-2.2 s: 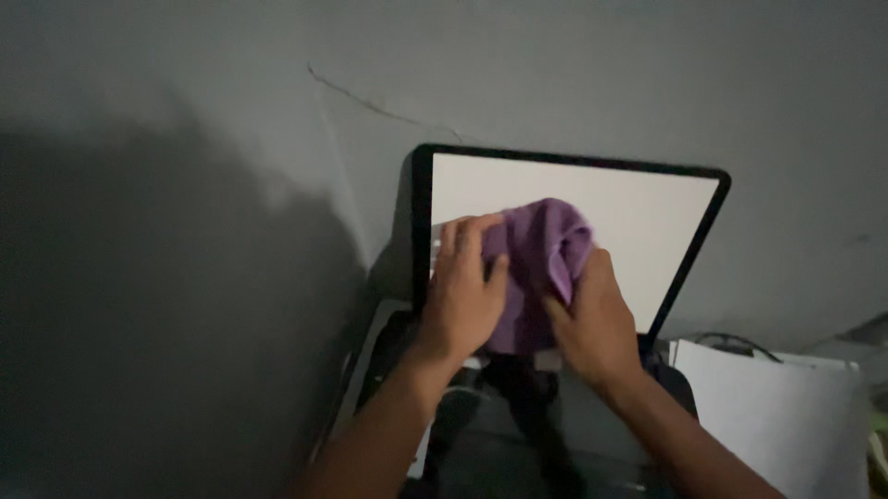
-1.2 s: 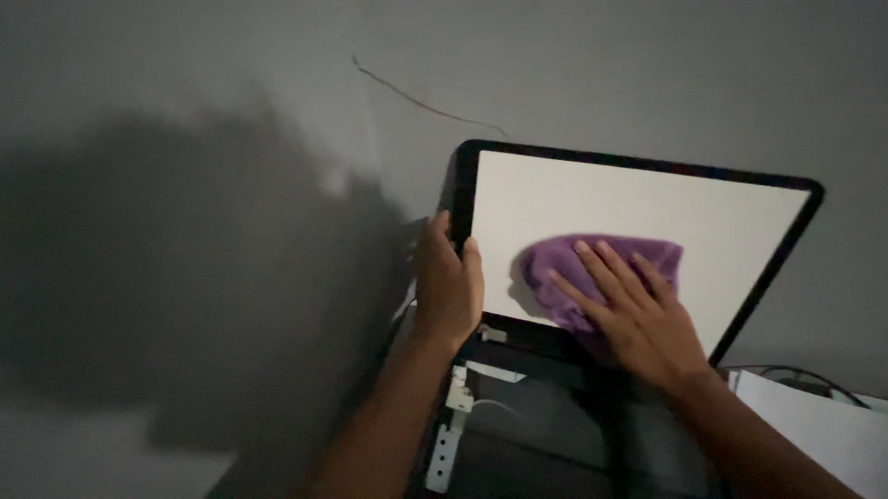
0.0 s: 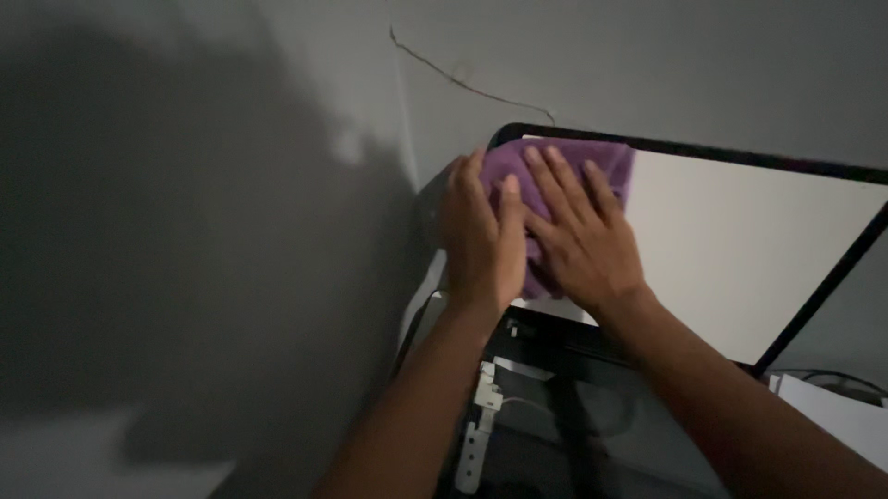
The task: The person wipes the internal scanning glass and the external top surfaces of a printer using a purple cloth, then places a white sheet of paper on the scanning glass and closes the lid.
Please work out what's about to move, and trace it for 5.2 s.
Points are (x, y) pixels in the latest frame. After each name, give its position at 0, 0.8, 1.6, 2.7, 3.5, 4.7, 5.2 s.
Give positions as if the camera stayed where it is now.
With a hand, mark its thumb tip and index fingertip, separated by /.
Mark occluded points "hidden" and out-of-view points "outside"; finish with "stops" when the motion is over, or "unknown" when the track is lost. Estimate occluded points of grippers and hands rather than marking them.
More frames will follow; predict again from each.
purple cloth: (558, 205) (806, 216) (618, 264) (554, 345) (569, 350) (602, 321) (560, 339)
left hand: (510, 181)/(474, 152) (744, 264)/(742, 176) (598, 246)/(578, 167) (513, 326)/(506, 330) (511, 318)/(500, 317) (597, 328)/(653, 319) (551, 365)/(576, 336)
right hand: (523, 264)/(510, 193) (728, 250)/(819, 185) (583, 287)/(586, 229) (567, 373)/(562, 341) (573, 377)/(573, 358) (654, 360)/(661, 328) (695, 373)/(741, 324)

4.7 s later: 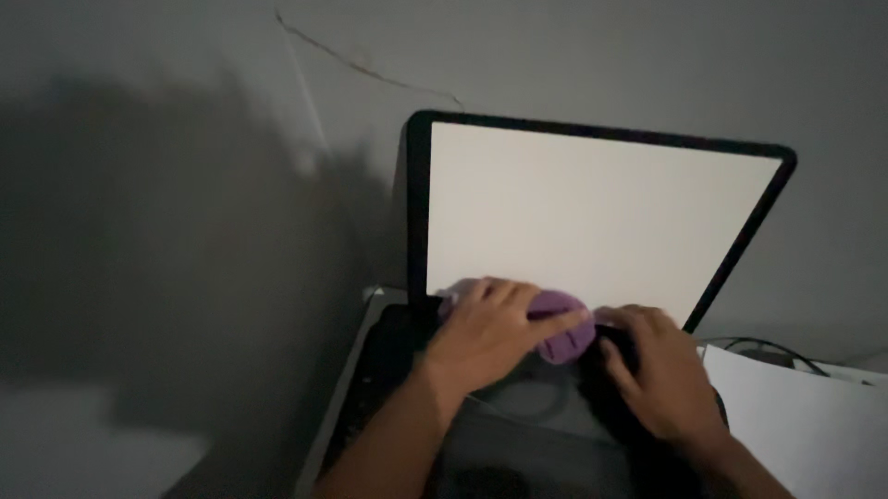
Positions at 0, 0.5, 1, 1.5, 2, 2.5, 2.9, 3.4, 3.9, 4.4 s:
purple cloth: (541, 319) (508, 339) (556, 349) (592, 407) (439, 319) (535, 405) (401, 306) (394, 295) (427, 379) (412, 431)
left hand: (536, 326)/(587, 313) (501, 365)/(523, 335) (539, 375)/(569, 344) (581, 461)/(635, 413) (437, 351)/(463, 312) (518, 450)/(568, 431) (399, 328)/(395, 299) (396, 335)/(399, 296) (417, 342)/(417, 308) (374, 346)/(376, 332)
right hand: (595, 353)/(601, 322) (634, 363)/(670, 313) (646, 354)/(688, 300) (661, 342)/(706, 297) (654, 339)/(697, 300) (652, 338)/(694, 297) (649, 337)/(694, 298) (649, 338)/(697, 295) (501, 382)/(522, 320) (421, 490)/(401, 450)

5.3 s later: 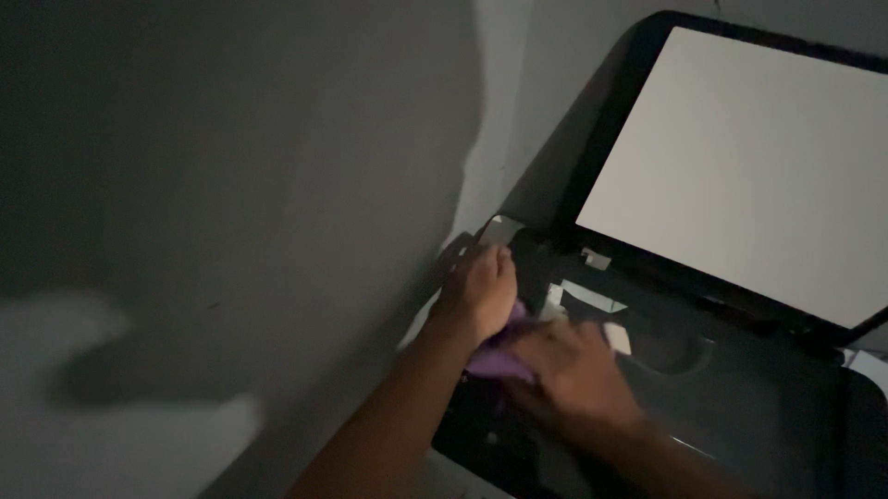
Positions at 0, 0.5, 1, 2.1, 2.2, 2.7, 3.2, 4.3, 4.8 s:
purple cloth: (511, 349) (537, 372) (546, 396) (574, 368) (581, 337) (557, 363) (581, 318) (729, 373) (759, 437)
left hand: (503, 251)/(501, 266) (512, 280)/(501, 263) (507, 296)/(497, 279) (510, 301)/(498, 278) (510, 300)/(497, 277) (512, 298)/(494, 277) (550, 285)/(537, 258) (721, 389)/(742, 310) (763, 460)/(841, 454)
right hand: (517, 387)/(504, 351) (488, 426)/(481, 368) (510, 466)/(476, 419) (510, 411)/(509, 382) (539, 374)/(528, 334) (535, 425)/(493, 376) (528, 358)/(537, 302) (846, 406)/(845, 380) (870, 457)/(881, 412)

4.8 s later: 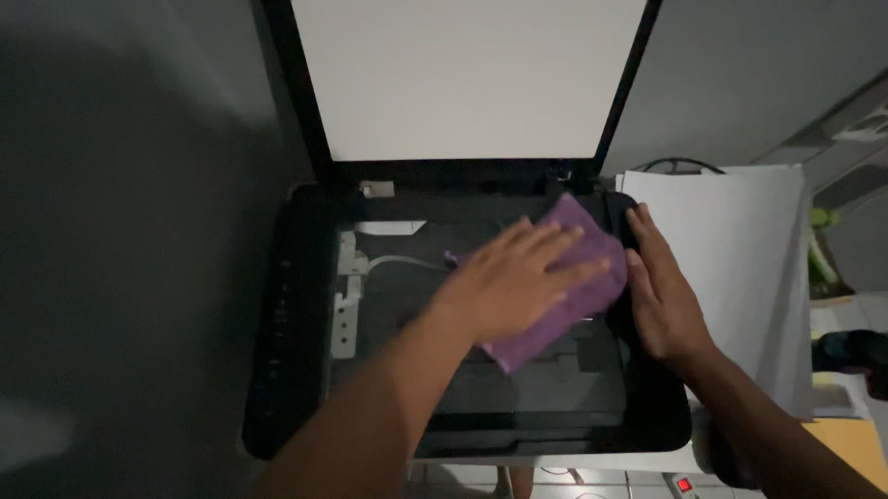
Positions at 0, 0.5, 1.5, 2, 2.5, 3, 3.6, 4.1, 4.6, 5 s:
purple cloth: (555, 281) (565, 307) (537, 248) (540, 224) (527, 297) (341, 241) (415, 206) (429, 231) (415, 223) (357, 243)
left hand: (565, 298)/(610, 262) (598, 342)/(638, 305) (580, 253)/(579, 183) (562, 236)/(588, 189) (533, 306)/(575, 285) (340, 239)/(350, 171) (440, 210)/(467, 162) (446, 215)/(449, 180) (468, 224)/(499, 188) (417, 221)/(420, 204)
right hand: (630, 253)/(634, 210) (625, 269)/(631, 212) (632, 253)/(631, 210) (653, 244)/(642, 209) (635, 250)/(627, 214) (628, 245)/(625, 223) (571, 189)/(569, 169) (590, 207)/(571, 189) (591, 211)/(563, 183) (593, 210)/(564, 181)

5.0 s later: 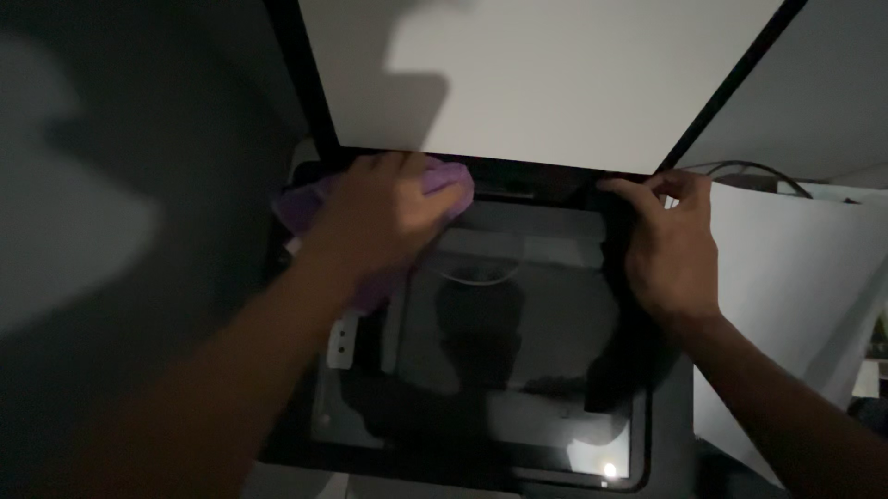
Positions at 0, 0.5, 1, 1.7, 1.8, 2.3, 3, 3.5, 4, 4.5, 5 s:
purple cloth: (375, 222) (463, 216) (419, 171) (425, 231) (380, 226) (411, 225) (556, 221) (564, 231) (555, 302) (567, 286) (533, 288)
white paper sheets: (794, 298) (794, 298) (794, 298) (794, 298) (794, 298) (794, 298) (794, 298) (794, 298) (794, 298) (794, 298) (824, 305)
left hand: (443, 207)/(449, 189) (521, 204)/(550, 174) (468, 165)/(489, 123) (509, 207)/(495, 208) (458, 204)/(448, 201) (475, 215)/(472, 188) (624, 219)/(653, 190) (617, 218)/(662, 185) (612, 293)/(634, 269) (637, 244)/(636, 193) (599, 240)/(601, 195)
right hand: (638, 224)/(613, 185) (633, 229)/(612, 180) (636, 226)/(610, 192) (635, 226)/(609, 199) (634, 227)/(614, 195) (643, 209)/(623, 181) (734, 193)/(704, 185) (698, 199)/(678, 188) (696, 198)/(673, 189) (797, 313)/outside (854, 282)/(861, 278)

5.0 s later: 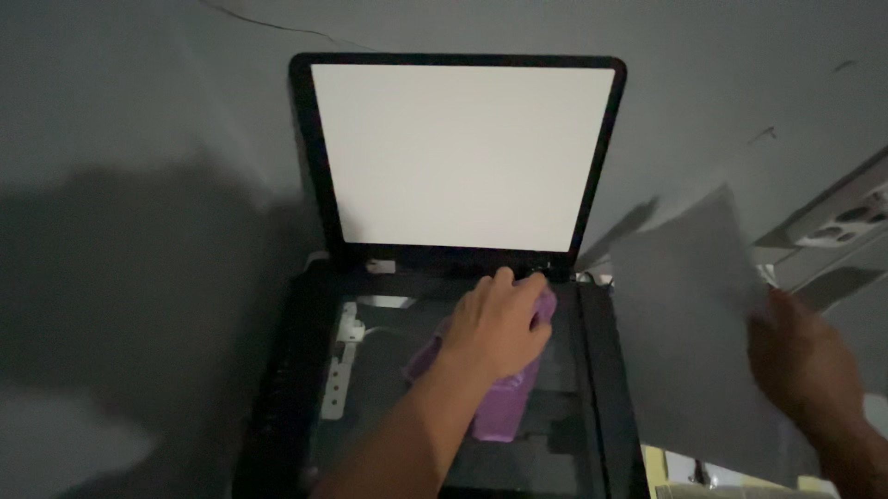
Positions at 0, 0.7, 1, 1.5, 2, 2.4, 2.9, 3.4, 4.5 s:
purple cloth: (499, 366) (474, 387) (506, 426) (522, 452) (539, 466) (520, 403) (533, 455) (405, 362) (379, 478)
white paper sheets: (701, 340) (679, 335) (685, 336) (649, 339) (636, 340) (682, 347) (667, 347) (652, 344) (603, 344)
left hand: (542, 319)/(537, 284) (517, 334)/(499, 309) (549, 382)/(538, 339) (584, 440)/(591, 387) outside (571, 419)/(597, 399) (581, 455)/(606, 433) (422, 341)/(414, 312) (400, 450)/(400, 409)
right hand: (766, 330)/(772, 326) (685, 242)/(688, 216) (772, 330)/(783, 312) (663, 379)/(677, 378) (663, 369)/(687, 362) (661, 370)/(695, 367) (665, 373)/(710, 370) (669, 385)/(721, 384) (682, 384)/(727, 376)

